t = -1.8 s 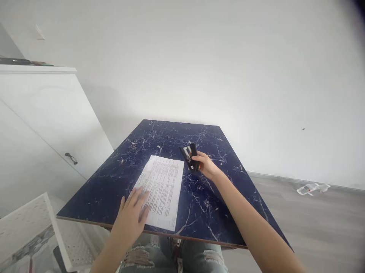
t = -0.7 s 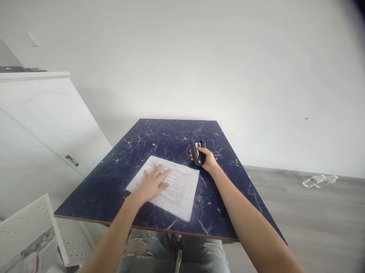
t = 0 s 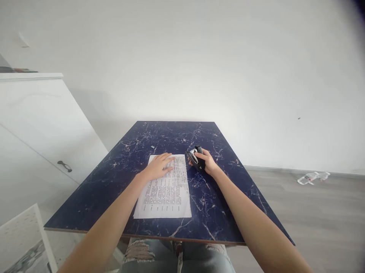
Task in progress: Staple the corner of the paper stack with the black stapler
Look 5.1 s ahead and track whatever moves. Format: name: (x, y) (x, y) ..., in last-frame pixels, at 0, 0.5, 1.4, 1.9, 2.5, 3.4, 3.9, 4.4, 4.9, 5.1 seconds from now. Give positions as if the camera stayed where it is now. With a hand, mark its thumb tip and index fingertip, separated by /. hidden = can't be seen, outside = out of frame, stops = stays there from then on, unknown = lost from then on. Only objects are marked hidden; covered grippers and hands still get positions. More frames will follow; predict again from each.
stack of printed white paper: (164, 184) (163, 183) (163, 183) (165, 187) (173, 185) stops
black stapler with orange button: (195, 158) (195, 157) (196, 161) (197, 156) (187, 160) (183, 169) (177, 169) (177, 169) (174, 158) (176, 157)
left hand: (174, 167)/(176, 158) (166, 162)/(169, 154) (169, 161)/(173, 154) (172, 163)/(177, 161) (174, 182)/(180, 162) (170, 178)/(177, 164) (165, 177)/(171, 162) (162, 181)/(171, 162) (159, 148)/(168, 151) (161, 151)/(167, 151)
right hand: (194, 153)/(194, 154) (193, 156)/(194, 155) (193, 161)/(192, 158) (193, 155)/(193, 152) (184, 159)/(183, 150) (191, 166)/(185, 165) (185, 167)/(178, 165) (183, 170)/(176, 165) (182, 163)/(173, 160) (181, 162)/(172, 160)

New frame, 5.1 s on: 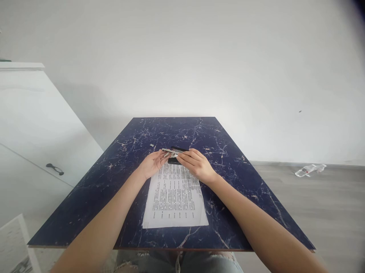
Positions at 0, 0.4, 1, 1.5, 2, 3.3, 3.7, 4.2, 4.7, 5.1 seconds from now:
black stapler with orange button: (177, 155) (183, 159) (181, 164) (181, 166) (181, 166) (184, 160) stops
small strip of metal staples: (166, 151) (153, 145) (176, 158) (151, 146) (150, 147) (169, 155) (169, 161) stops
left hand: (162, 150)/(168, 149) (153, 145)/(153, 141) (181, 171)/(178, 158) (149, 150)/(150, 146) (149, 152)/(151, 147) (168, 158)/(170, 154) (170, 165)/(173, 162) stops
right hand: (184, 162)/(175, 160) (185, 163)/(184, 157) (181, 169)/(174, 166) (210, 149)/(206, 148) (211, 149)/(207, 143) (185, 163)/(185, 160) (184, 165)/(187, 164) stops

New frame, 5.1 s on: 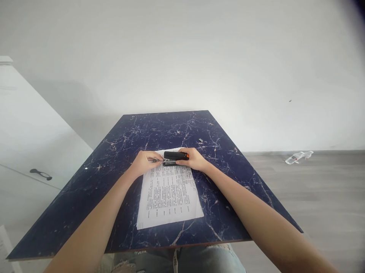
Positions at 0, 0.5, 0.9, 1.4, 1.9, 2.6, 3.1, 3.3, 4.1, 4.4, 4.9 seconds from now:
stack of printed white paper: (169, 186) (169, 186) (169, 186) (169, 186) (170, 186) (160, 168) (158, 165) (159, 162) (159, 160) (157, 159) (155, 175)
black stapler with orange button: (176, 159) (177, 159) (177, 160) (174, 163) (198, 144) (195, 156) (193, 161) (193, 159) (196, 154) stops
left hand: (163, 162)/(165, 160) (161, 168)/(166, 163) (162, 168)/(162, 156) (167, 170)/(166, 151) (154, 157)/(149, 154) (141, 146)/(136, 139) (139, 145)/(135, 139) (136, 144)/(130, 140) (130, 141)/(137, 144) (131, 139)/(140, 140) (142, 147)/(145, 145)
right hand: (176, 162)/(179, 159) (180, 163)/(180, 160) (179, 165)/(179, 160) (176, 169)/(174, 162) (197, 144)/(199, 140) (197, 159)/(191, 155) (184, 158)/(195, 161) (186, 156)/(196, 159) (191, 150)/(201, 154) stops

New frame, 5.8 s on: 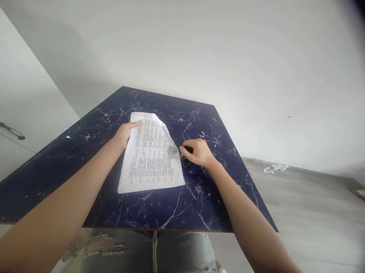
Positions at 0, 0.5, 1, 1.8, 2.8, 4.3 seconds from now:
stack of printed white paper: (150, 154) (152, 153) (153, 153) (153, 153) (159, 157) (163, 161)
black stapler with orange button: (188, 152) (184, 154) (184, 154) (182, 153) (190, 148) (179, 148)
left hand: (142, 125)/(146, 125) (142, 124)/(147, 124) (143, 125)/(149, 124) (145, 125)/(150, 122) (143, 130)/(140, 120) (168, 155)/(170, 145)
right hand: (182, 148)/(189, 155) (183, 144)/(192, 153) (184, 142)/(191, 152) (180, 145)/(185, 154) (186, 137)/(192, 149) (193, 147)/(184, 142)

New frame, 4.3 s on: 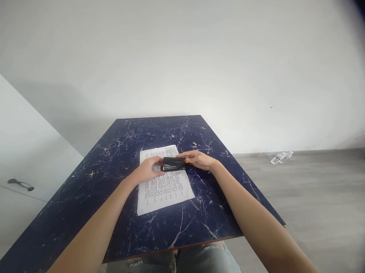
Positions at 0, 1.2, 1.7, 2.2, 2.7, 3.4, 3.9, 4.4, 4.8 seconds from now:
stack of printed white paper: (163, 179) (163, 179) (188, 176) (182, 179) (119, 188) (117, 192) (156, 187) (159, 186) (161, 185)
black stapler with orange button: (174, 164) (172, 165) (199, 168) (195, 170) (132, 171) (129, 178) (171, 177) (169, 174) (166, 164)
left hand: (166, 173)/(166, 163) (164, 176)/(165, 165) (141, 151)/(150, 152) (60, 156)/(74, 153) (4, 181)/(35, 180) (5, 177)/(43, 179) (105, 145)/(104, 161) (156, 167)/(158, 160) (146, 155)/(152, 154)
right hand: (185, 161)/(177, 158) (175, 169)/(169, 164) (202, 173)/(198, 167) (175, 159)/(176, 146) (114, 166)/(116, 153) (121, 174)/(107, 173) (160, 172)/(149, 167) (173, 189)/(173, 175) (170, 166)/(166, 159)

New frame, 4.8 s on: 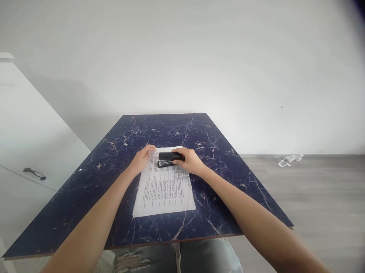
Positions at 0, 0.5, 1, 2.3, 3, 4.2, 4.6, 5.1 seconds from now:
small strip of metal staples: hidden hidden hidden (135, 142) hidden (131, 149) (129, 151) (145, 145)
left hand: (151, 150)/(157, 149) (141, 142)/(155, 149) (133, 141)/(153, 148) (136, 141)/(137, 137) (167, 160)/(165, 156) (126, 152)/(129, 150) (129, 151)/(129, 152) (145, 146)/(146, 143)
right hand: (175, 162)/(171, 155) (180, 154)/(174, 153) (179, 157)/(173, 154) (175, 162)/(177, 159) (170, 162)/(166, 162) (192, 147)/(189, 147) (192, 150)/(187, 148) (191, 150)/(185, 148)

